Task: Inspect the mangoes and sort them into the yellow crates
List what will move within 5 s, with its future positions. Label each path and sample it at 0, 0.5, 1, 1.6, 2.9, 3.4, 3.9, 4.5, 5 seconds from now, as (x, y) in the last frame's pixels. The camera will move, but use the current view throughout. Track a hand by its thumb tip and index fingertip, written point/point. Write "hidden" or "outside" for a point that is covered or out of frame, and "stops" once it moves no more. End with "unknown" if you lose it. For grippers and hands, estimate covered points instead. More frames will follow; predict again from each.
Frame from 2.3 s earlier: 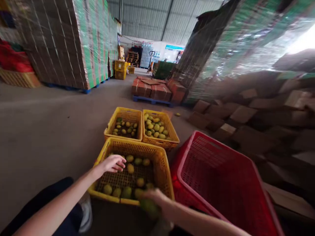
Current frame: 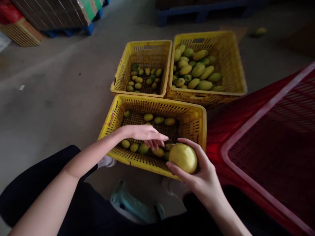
round yellow mango: (183, 159) (196, 156) (182, 158) (204, 154) (177, 136) hidden (175, 117) (147, 155) (144, 143)
yellow-green mango: (134, 147) (134, 147) (137, 142) (149, 118) (145, 115) (137, 119) (133, 99) (127, 127) (127, 122)
left hand: (164, 139)/(163, 145) (133, 149)/(135, 145) unknown
right hand: (168, 165)/(178, 141) (186, 154)/(188, 144) (184, 141)/(177, 137) (189, 143)/(199, 118) (205, 96)/(170, 116) unknown

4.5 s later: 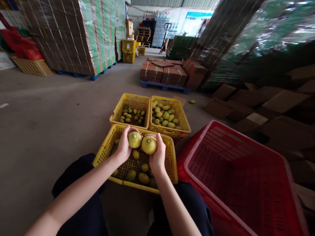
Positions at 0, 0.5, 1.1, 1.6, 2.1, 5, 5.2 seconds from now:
round yellow mango: (149, 145) (146, 144) (152, 142) (153, 141) (181, 147) hidden hidden
yellow-green mango: (134, 140) (132, 139) (133, 135) (130, 133) (131, 226) hidden hidden
small green mango with a dark spot: (117, 142) (117, 142) (117, 142) (117, 142) (117, 142) (118, 142) (125, 154)
left hand: (131, 123)/(136, 132) (128, 126)/(136, 129) (132, 124)/(138, 126) (129, 124)/(133, 123) (160, 229)/(161, 220) (120, 149)/(119, 143) (127, 155)/(123, 154)
right hand: (158, 133)/(147, 137) (153, 132)/(144, 135) (158, 129)/(150, 134) (162, 133)/(154, 130) (186, 143)/(179, 136) unknown

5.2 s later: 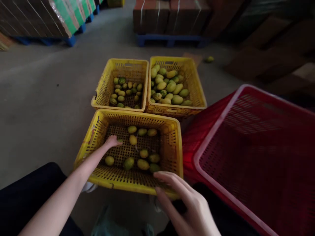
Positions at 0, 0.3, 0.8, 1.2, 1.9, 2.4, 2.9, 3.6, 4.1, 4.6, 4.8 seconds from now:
small green mango with a dark spot: (120, 142) (147, 160) (178, 194) (221, 205) (215, 186) hidden (136, 186) (141, 192) (134, 200) (126, 205) (123, 197)
large yellow-green mango: (128, 163) (128, 163) (128, 163) (128, 163) (130, 159) (101, 136) (89, 160) (95, 141) (98, 170) (97, 173) (98, 158)
left hand: (122, 143)/(117, 142) (147, 149)/(142, 157) (116, 167)/(113, 166) (121, 158)/(129, 158) (127, 164)/(129, 159) (83, 129)/(111, 127) (78, 150)/(99, 148) (108, 159)/(102, 133) (117, 191)/(89, 150) (116, 195)/(91, 156) (95, 167)/(103, 139)
right hand: (158, 188)/(152, 176) (161, 166)/(163, 150) (174, 163)/(175, 165) (216, 172)/(210, 170) (209, 161)/(204, 154) (155, 190)/(166, 144) (147, 156)/(140, 152) (130, 178)/(155, 147) (122, 183)/(153, 147) (119, 186)/(145, 152) (117, 187)/(141, 147)

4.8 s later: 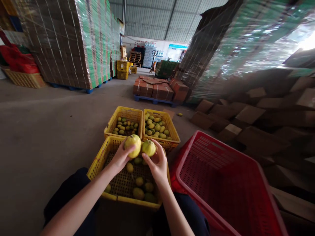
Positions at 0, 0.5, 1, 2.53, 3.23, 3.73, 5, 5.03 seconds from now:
small green mango with a dark spot: (148, 148) (135, 147) (125, 146) (128, 148) (126, 151) (125, 148) (126, 146) (126, 146)
large yellow-green mango: (132, 146) (130, 151) (132, 155) (141, 154) (138, 154) (137, 154) (140, 149) (140, 149)
left hand: (136, 144)/(134, 139) (129, 143)/(134, 144) (123, 138)/(127, 142) (126, 138)/(125, 140) (123, 135)/(126, 144) (119, 133)/(123, 140) (124, 134)/(127, 135) (124, 134)/(127, 136)
right hand: (143, 153)/(150, 141) (138, 150)/(137, 144) (125, 159)/(135, 146) (135, 152)/(139, 148) (131, 157)/(138, 146) (130, 157)/(137, 144) (134, 154)/(142, 139) (134, 154)/(142, 139)

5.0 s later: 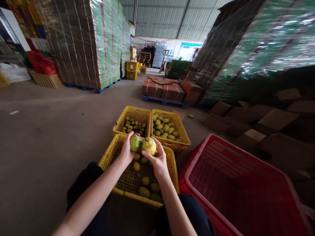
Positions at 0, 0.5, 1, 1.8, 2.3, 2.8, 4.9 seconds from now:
small green mango with a dark spot: (135, 143) (138, 149) (141, 153) hidden hidden hidden hidden
large yellow-green mango: (149, 147) (172, 151) (187, 161) (158, 171) hidden hidden hidden
oval yellow-green mango: hidden (136, 156) (136, 156) (136, 156) (136, 156) (136, 156) (136, 166)
right hand: (143, 151)/(151, 137) (179, 143)/(172, 142) (194, 153)/(185, 150) (160, 159)/(158, 162) unknown

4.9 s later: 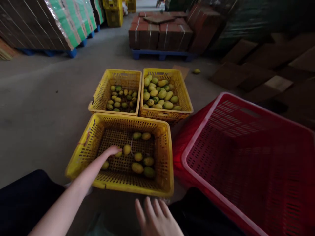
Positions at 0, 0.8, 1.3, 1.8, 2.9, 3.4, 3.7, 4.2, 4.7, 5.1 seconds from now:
oval yellow-green mango: (118, 153) (154, 154) (169, 164) (158, 153) (140, 145) (139, 141) (137, 140) (140, 140) (138, 145) (138, 141)
small yellow mango: (105, 165) (105, 165) (105, 165) hidden (110, 148) (104, 151) (102, 149) (104, 151) (101, 157) (105, 152)
left hand: (123, 148)/(121, 151) (102, 144)/(108, 145) unknown
right hand: (137, 221)/(134, 195) (152, 144)/(149, 147) (165, 153)/(166, 151) (156, 142)/(155, 141) (115, 159)/(144, 141) (107, 159)/(133, 137) (108, 157)/(130, 136) (114, 159)/(134, 135) (115, 162)/(131, 139) (114, 157)/(132, 136)

